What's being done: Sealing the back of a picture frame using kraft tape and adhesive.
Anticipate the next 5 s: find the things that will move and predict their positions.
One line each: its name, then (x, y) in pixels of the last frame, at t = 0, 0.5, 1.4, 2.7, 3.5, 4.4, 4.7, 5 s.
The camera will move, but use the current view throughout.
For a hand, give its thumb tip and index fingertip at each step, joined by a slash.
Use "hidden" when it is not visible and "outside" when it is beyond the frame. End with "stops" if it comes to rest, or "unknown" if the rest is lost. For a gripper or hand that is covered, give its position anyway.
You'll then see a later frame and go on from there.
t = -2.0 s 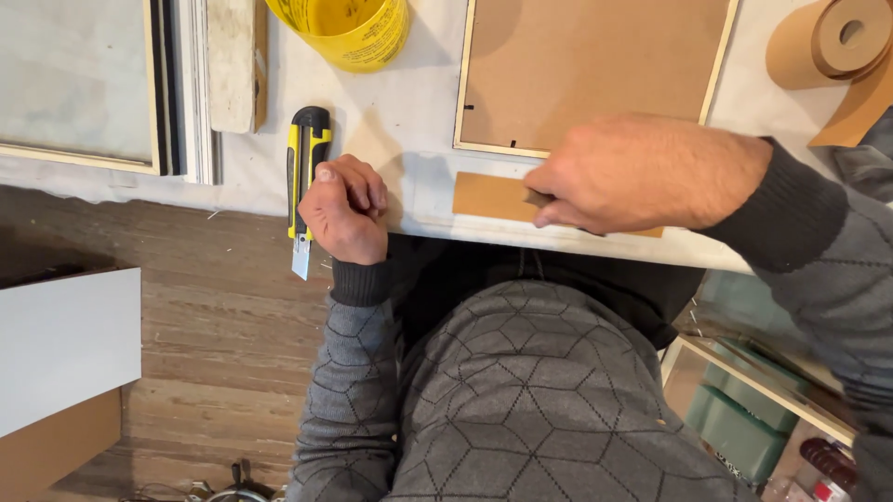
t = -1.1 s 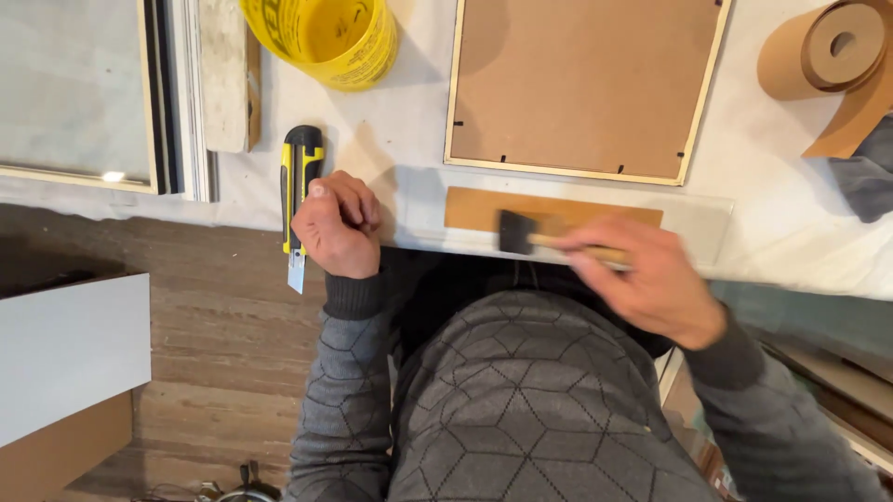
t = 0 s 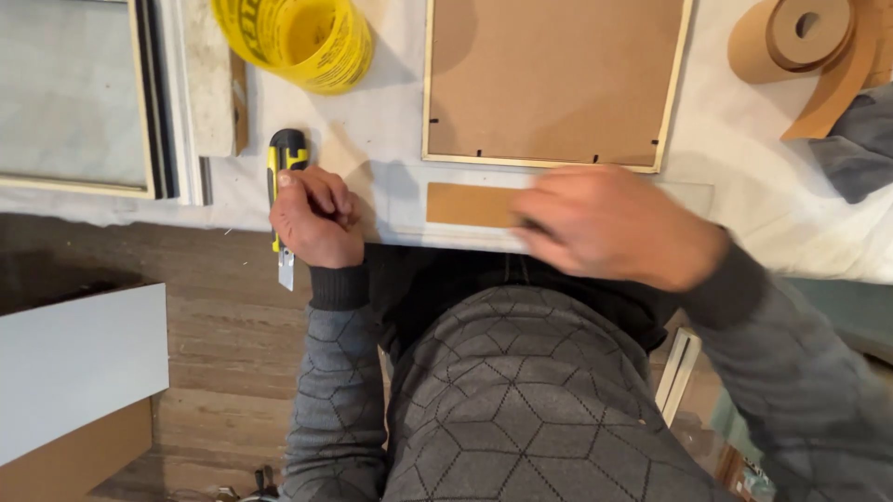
foam brush with wooden handle: (530, 223) (499, 189) outside (279, 13) stops
cut strip of kraft tape: (488, 206) (488, 206) (488, 206) (488, 206) (556, 198) (544, 194) (534, 153) (538, 149)
left hand: (281, 173)/(322, 206) (275, 175)/(319, 207) (282, 174)/(324, 209) (295, 167)/(329, 205) (364, 191)/(366, 207) (436, 218)/(429, 200) (424, 159)/(408, 148) (435, 148)/(415, 149)
right hand: (523, 236)/(534, 224) (520, 206)/(511, 188) outside (673, 244)/(663, 230) (640, 232)/(634, 219) (663, 176)/(677, 164) (667, 155)/(675, 161) (646, 149)/(657, 157)

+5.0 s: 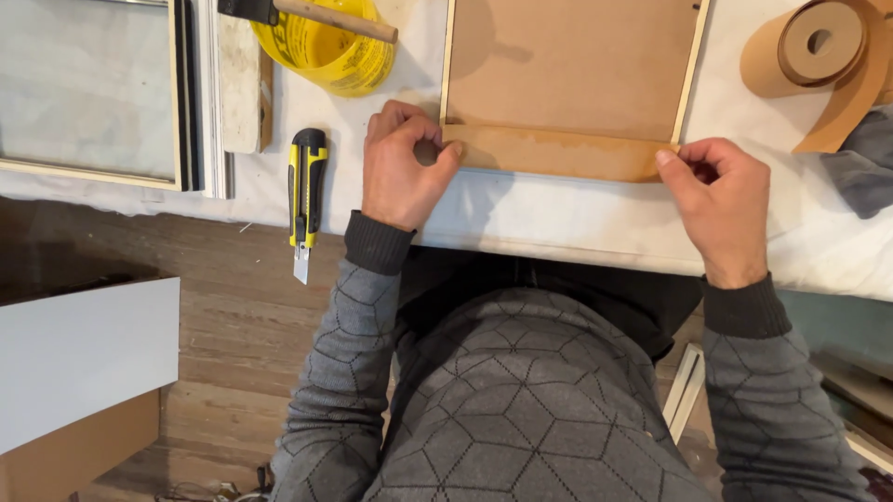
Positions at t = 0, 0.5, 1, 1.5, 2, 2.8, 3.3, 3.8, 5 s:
left hand: (454, 151)/(435, 151) (457, 154)/(434, 140) (555, 255)/(515, 184) (560, 256)/(515, 187) (554, 251)/(511, 186) (555, 252)/(512, 187) (553, 255)/(506, 187) (562, 252)/(517, 186) (631, 281)/(619, 208)

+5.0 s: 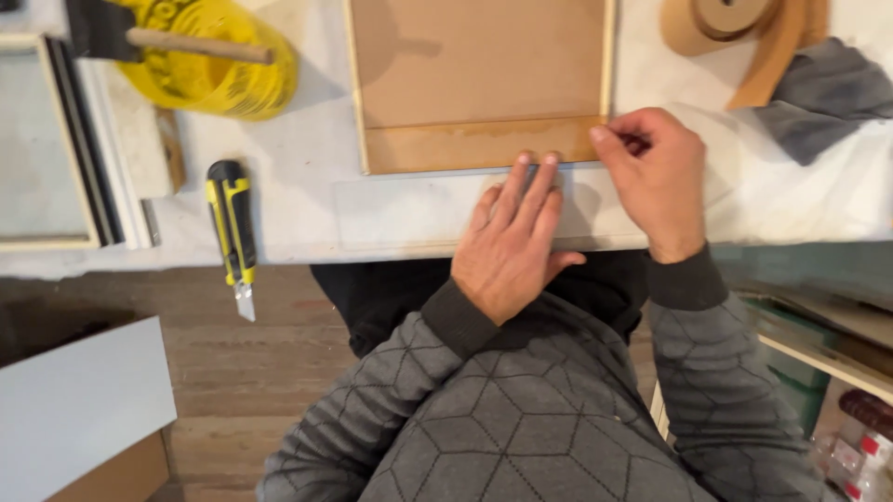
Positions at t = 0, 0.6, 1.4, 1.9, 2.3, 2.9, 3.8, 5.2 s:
cut strip of kraft tape: (484, 144) (487, 142) (483, 144) (467, 152) (472, 138) stops
gray cloth: (826, 100) (826, 100) (826, 100) (826, 100) (826, 100) (792, 112) (711, 130) (457, 144)
left hand: (579, 259)/(554, 186) (590, 255)/(570, 185) (592, 252)/(568, 189) (507, 251)/(470, 196) (360, 220)/(315, 194) (284, 185)/(272, 232) (296, 166)/(288, 155) (371, 89)/(354, 108)
right hand: (599, 129)/(612, 130) (589, 141)/(604, 131) (586, 146)/(603, 133) (588, 149)/(608, 134) (631, 140)/(648, 127) (793, 120)/(837, 83) (678, 147)/(699, 92) (459, 165)/(464, 132)

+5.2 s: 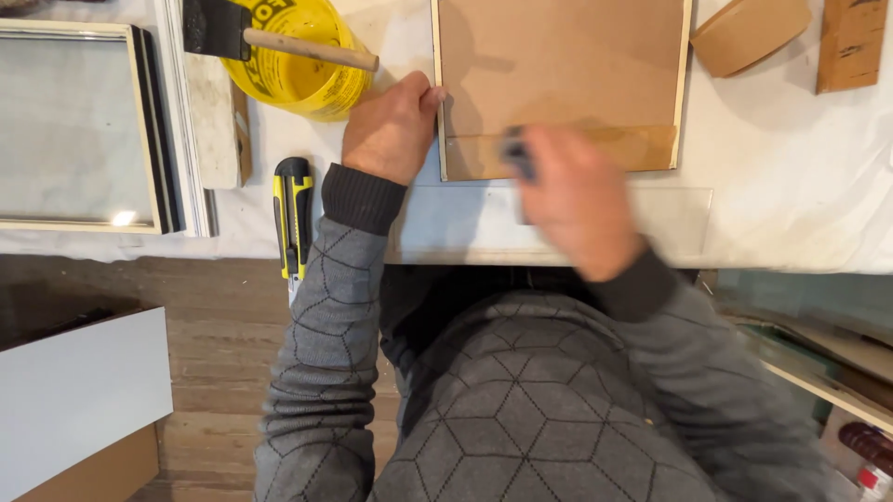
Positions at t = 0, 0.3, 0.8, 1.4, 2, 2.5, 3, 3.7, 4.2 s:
wooden picture frame with brown backing: (561, 72) (561, 73) (557, 74) (553, 69) (543, 36) (533, 43) (533, 47) (541, 45) (535, 36)
gray cloth: (519, 153) (585, 134) (695, 79) (740, 66) (588, 103) (538, 116) (519, 135) (529, 142) (493, 154)
left hand: (442, 93)/(421, 109) (441, 90)/(420, 107) (431, 83)/(418, 119) (454, 102)/(429, 139) stops
right hand: (523, 174)/(533, 143) (573, 151)/(590, 127) (680, 74)/(710, 45) (743, 30)/(737, 30) (586, 102)/(604, 72) (545, 138)/(549, 109) (511, 167)/(515, 131) (541, 142)/(538, 121) (522, 165)/(508, 136)

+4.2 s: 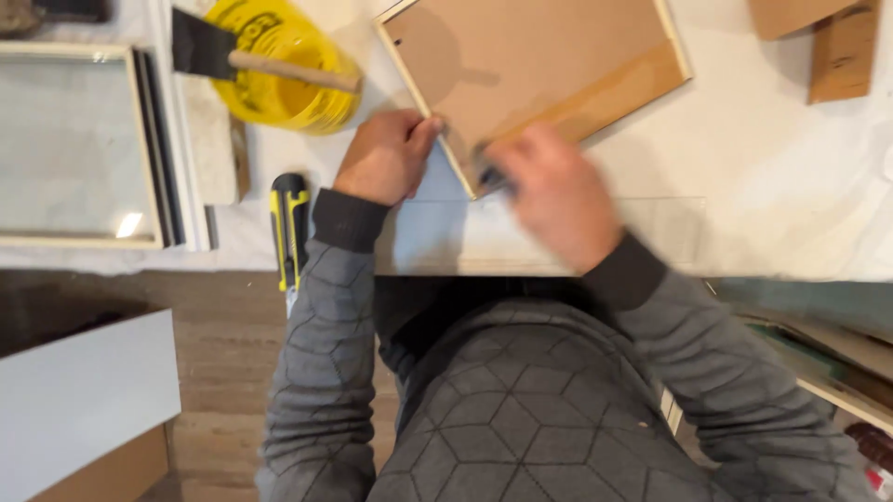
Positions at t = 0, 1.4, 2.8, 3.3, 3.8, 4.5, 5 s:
wooden picture frame with brown backing: (530, 53) (521, 60) (518, 53) (526, 50) (529, 42) (545, 21) (566, 47)
gray cloth: (493, 167) (558, 159) (470, 163) (456, 243) (786, 130) stops
left hand: (441, 116)/(432, 153) (436, 114)/(423, 156) (437, 115)/(432, 149) (436, 117)/(421, 157) (424, 95)/(414, 136) (515, 17)/(462, 50) outside
right hand: (521, 177)/(507, 150) (591, 154)/(570, 137) (501, 163)/(482, 145) (489, 230)/(464, 205) (745, 146)/(801, 109) outside/(609, 45) (693, 115)/(645, 163)

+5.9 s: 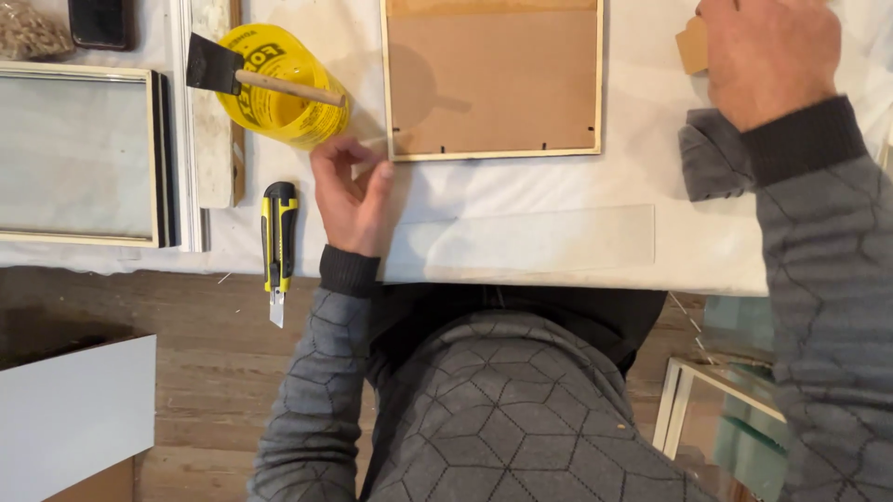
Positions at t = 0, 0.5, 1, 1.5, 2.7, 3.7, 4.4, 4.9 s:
roll of kraft tape: (705, 45) (669, 54) (534, 237) (565, 223) (607, 122) (636, 116) stops
left hand: (388, 165)/(353, 139) (388, 161)/(368, 137) (443, 204)/(432, 150) (467, 205)/(476, 139) (402, 167)/(420, 153) (424, 168)/(419, 147) (418, 161)/(418, 146) (421, 161)/(416, 146)
right hand: (726, 44)/(724, 20) (615, 113)/(653, 53) (538, 205)/(498, 198) (563, 198)/(536, 169) (600, 137)/(610, 96) (635, 101)/(653, 70) (631, 121)/(652, 84) (624, 128)/(646, 83)

